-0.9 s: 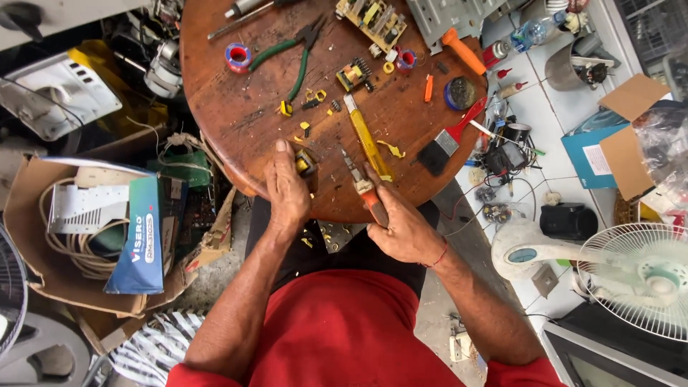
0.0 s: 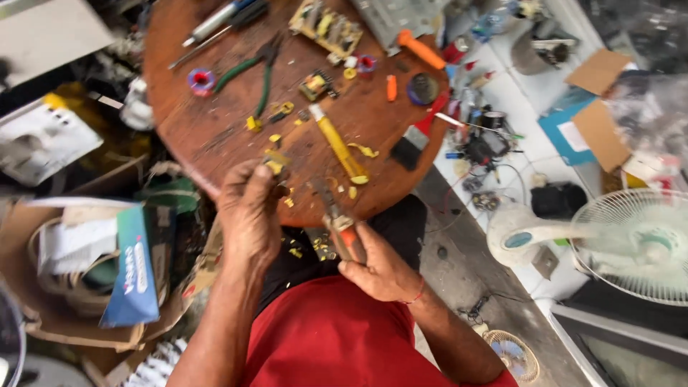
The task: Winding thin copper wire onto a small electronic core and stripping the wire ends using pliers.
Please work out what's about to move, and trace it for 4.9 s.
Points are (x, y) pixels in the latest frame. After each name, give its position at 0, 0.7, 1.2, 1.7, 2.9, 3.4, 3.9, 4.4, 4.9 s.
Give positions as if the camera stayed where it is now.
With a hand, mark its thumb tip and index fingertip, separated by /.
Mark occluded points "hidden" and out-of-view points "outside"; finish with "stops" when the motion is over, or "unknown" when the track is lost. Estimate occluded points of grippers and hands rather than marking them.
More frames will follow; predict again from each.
small yellow-taped transformer core: (274, 164) (286, 176) (288, 176) (289, 167) (283, 171) (276, 179) (285, 172) (284, 165) (285, 165)
orange-handled pliers: (340, 223) (338, 213) (340, 214) (372, 187) (353, 181) (313, 194) (341, 181) (319, 182) (320, 185)
left hand: (269, 169)/(261, 168) (278, 185)/(281, 163) (281, 185)/(282, 167) (296, 174)/(287, 166) (285, 182)/(265, 161) (288, 181)/(268, 169) (292, 181)/(272, 168) (292, 178)/(278, 160) (245, 37)/(240, 27)
right hand: (337, 265)/(333, 224) (342, 241)/(345, 184) (346, 242)/(346, 187) (369, 220)/(374, 177) (324, 216)/(356, 169) (327, 220)/(346, 173) (334, 216)/(363, 169) (323, 218)/(340, 175) (322, 219)/(342, 180)

